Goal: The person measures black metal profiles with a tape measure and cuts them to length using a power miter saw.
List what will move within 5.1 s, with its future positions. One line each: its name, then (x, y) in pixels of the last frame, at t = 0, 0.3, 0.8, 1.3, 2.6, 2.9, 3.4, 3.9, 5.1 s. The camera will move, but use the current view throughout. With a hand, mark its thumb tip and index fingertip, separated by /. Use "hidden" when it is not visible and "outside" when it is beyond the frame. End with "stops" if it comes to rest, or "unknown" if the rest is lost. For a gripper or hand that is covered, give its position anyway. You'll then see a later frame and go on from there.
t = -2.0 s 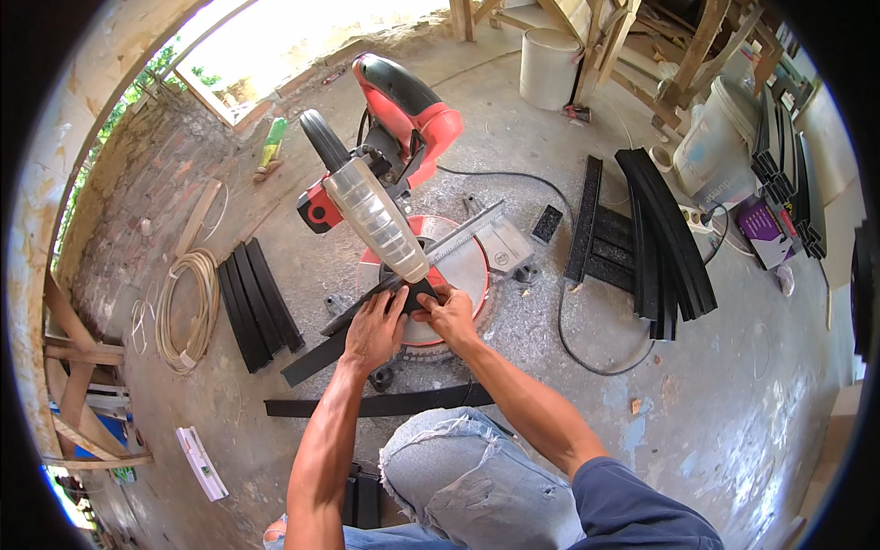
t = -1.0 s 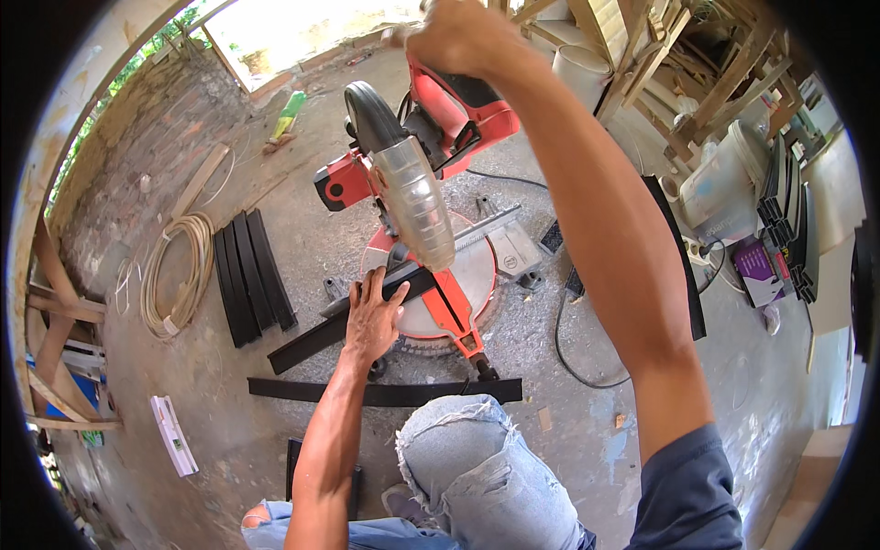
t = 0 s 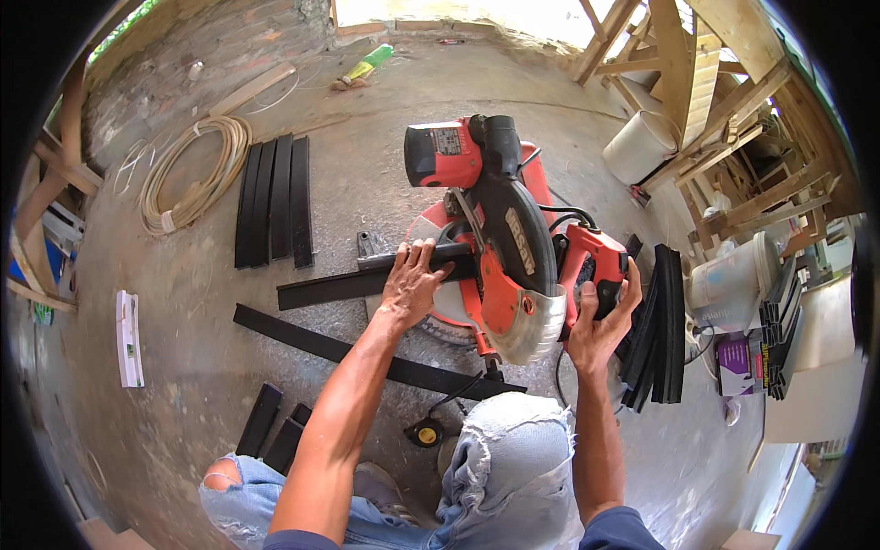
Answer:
right hand: (590, 285)/(630, 258) (601, 281)/(629, 252) (607, 259)/(637, 209) (604, 266)/(634, 213) (616, 243)/(629, 215) (616, 247)/(628, 219) (625, 246)/(631, 222) (621, 239)/(627, 216) (610, 243)/(627, 216)

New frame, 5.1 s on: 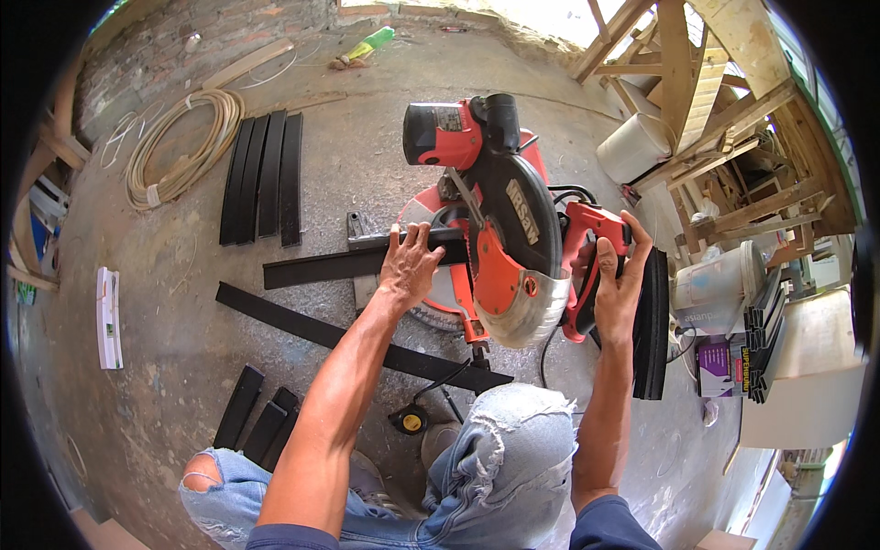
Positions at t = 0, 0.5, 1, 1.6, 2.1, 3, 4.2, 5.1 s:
black metal profile: (360, 264) (362, 263) (356, 262) (346, 260) stops
red and black miter saw: (506, 213) (506, 214) (524, 212) (529, 219) (529, 216) (526, 211) stops
left hand: (433, 270)/(440, 249) (431, 271)/(436, 253) (426, 273)/(430, 253) (414, 271)/(420, 246) stops
right hand: (608, 237)/(626, 212) (637, 223)/(610, 214) (620, 203)/(593, 198) (610, 194)/(580, 191) (604, 181)/(574, 181) (604, 169)/(575, 171) (610, 179)/(581, 180) (613, 184)/(580, 185)

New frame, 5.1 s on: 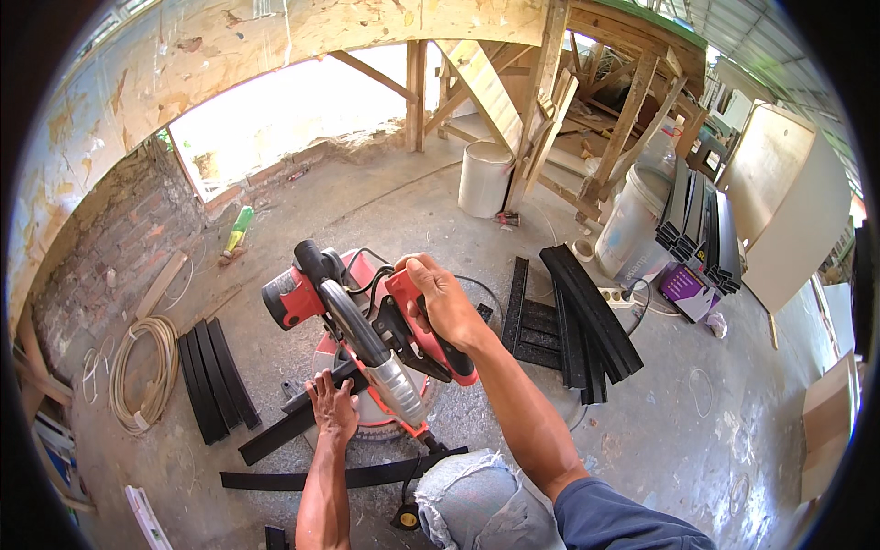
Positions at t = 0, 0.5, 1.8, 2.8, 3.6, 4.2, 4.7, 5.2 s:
right hand: (413, 259)/(398, 274) (413, 260)/(399, 276) (416, 263)/(402, 277) (415, 269)/(402, 281) (423, 283)/(408, 294) (429, 298)/(413, 303) (441, 320)/(423, 317) (429, 295)/(411, 299)

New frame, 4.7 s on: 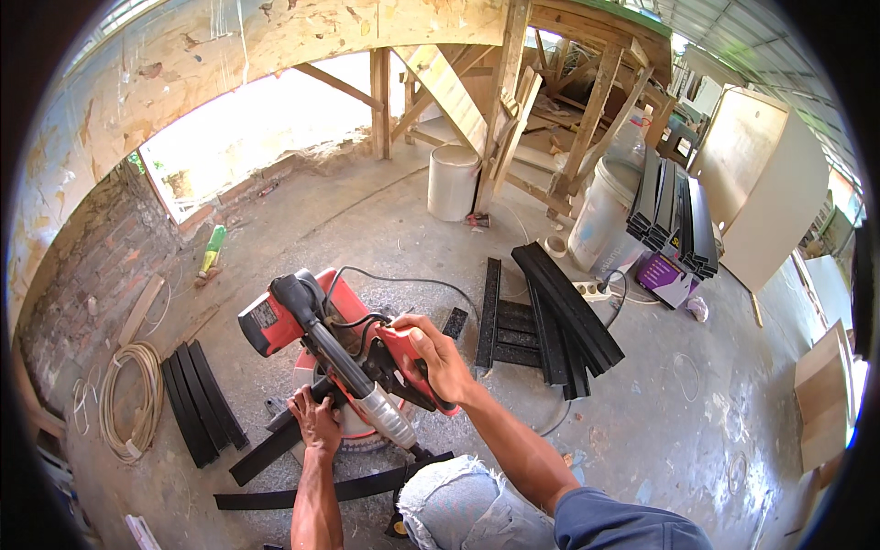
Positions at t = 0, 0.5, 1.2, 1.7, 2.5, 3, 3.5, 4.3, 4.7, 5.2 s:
black metal profile: (285, 437) (283, 437) (284, 438) (284, 438) (284, 436) (285, 436) (293, 427) (156, 453) (156, 457) (176, 491)
red and black miter saw: (341, 355) (340, 349) (343, 357) (339, 345) (343, 359) (333, 321) (313, 296) (298, 304) stops
black and yellow tape measure: (399, 527) (399, 527) (399, 527) (399, 527) (399, 527) (399, 527) (399, 527) (403, 524) (376, 501) (154, 484)
left hand: (333, 414)/(330, 397) (336, 414)/(331, 396) (335, 415)/(331, 396) (337, 415)/(331, 398) (335, 412)/(331, 396) (335, 418)/(327, 396) (254, 457)/(257, 472) (153, 453)/(148, 452) (149, 460)/(142, 459) (141, 463)/(158, 458)
right hand: (414, 330)/(396, 328) (400, 306)/(383, 311) (418, 337)/(400, 334) (378, 277)/(367, 288) (415, 331)/(398, 331) (332, 229)/(334, 220) (338, 216)/(336, 222) (413, 530)/(395, 522) (396, 511)/(377, 490) (223, 460)/(210, 402)

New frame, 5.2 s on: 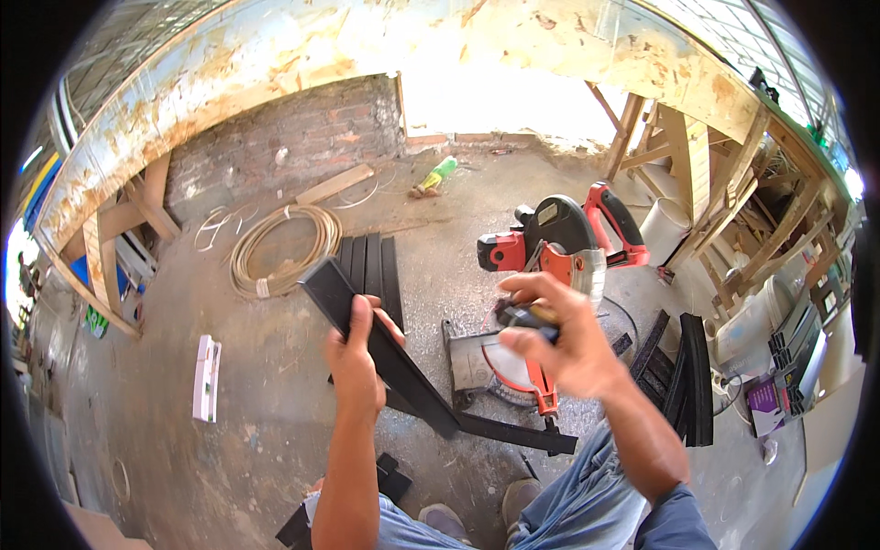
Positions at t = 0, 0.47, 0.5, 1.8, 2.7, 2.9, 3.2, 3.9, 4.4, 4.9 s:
black metal profile: (377, 344) (434, 373) (428, 369) (377, 347) (337, 343) (336, 344) (337, 341) (333, 348) (342, 346) (426, 360)
black and yellow tape measure: (529, 320) (483, 361) (484, 360) (511, 365) (534, 334) (533, 336) (535, 334) (534, 331) (546, 400) hidden
left hand: (361, 301)/(375, 307) (452, 347)/(448, 344) (442, 342)/(438, 341) (280, 336)/(340, 309) (205, 336)/(239, 317) (210, 336)/(238, 320) (208, 333)/(237, 316) (198, 341)/(239, 314) (214, 341)/(255, 317) (426, 320)/(426, 335)
right hand: (507, 337)/(512, 291) (465, 381)/(472, 330) (469, 377)/(476, 329) (503, 366)/(492, 355) (523, 348)/(512, 315) (524, 348)/(512, 316) (523, 345)/(513, 315) (522, 342)/(514, 310) (538, 415)/(528, 398) (481, 471)/(476, 461)

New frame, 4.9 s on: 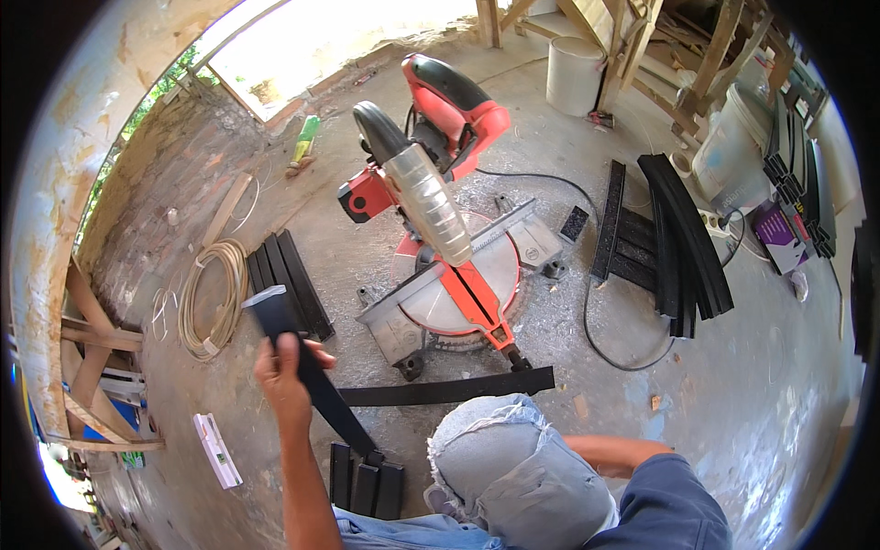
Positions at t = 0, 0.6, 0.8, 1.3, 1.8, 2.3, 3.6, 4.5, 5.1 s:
black metal profile: (311, 374) (404, 335) (400, 334) (376, 334) (376, 330) (382, 327) stops
red and black miter saw: (424, 179) (424, 179) (424, 179) (424, 179) (424, 179) (423, 180) (450, 226) stops
left hand: (284, 337)/(303, 345) (443, 306)/(430, 291) (445, 309)/(434, 286) (433, 310)/(438, 286) (435, 308)/(441, 289) (442, 303)/(440, 282) (451, 302)/(450, 279) (446, 297)/(443, 283) (437, 300)/(441, 288)
right hand: (460, 437)/(454, 424) (422, 335)/(412, 347) (415, 332)/(408, 341) (407, 320)/(400, 325) (479, 236)/(477, 257) (436, 103)/(443, 79) (548, 229)/(563, 168) (560, 228)/(565, 179) (541, 210)/(539, 158)

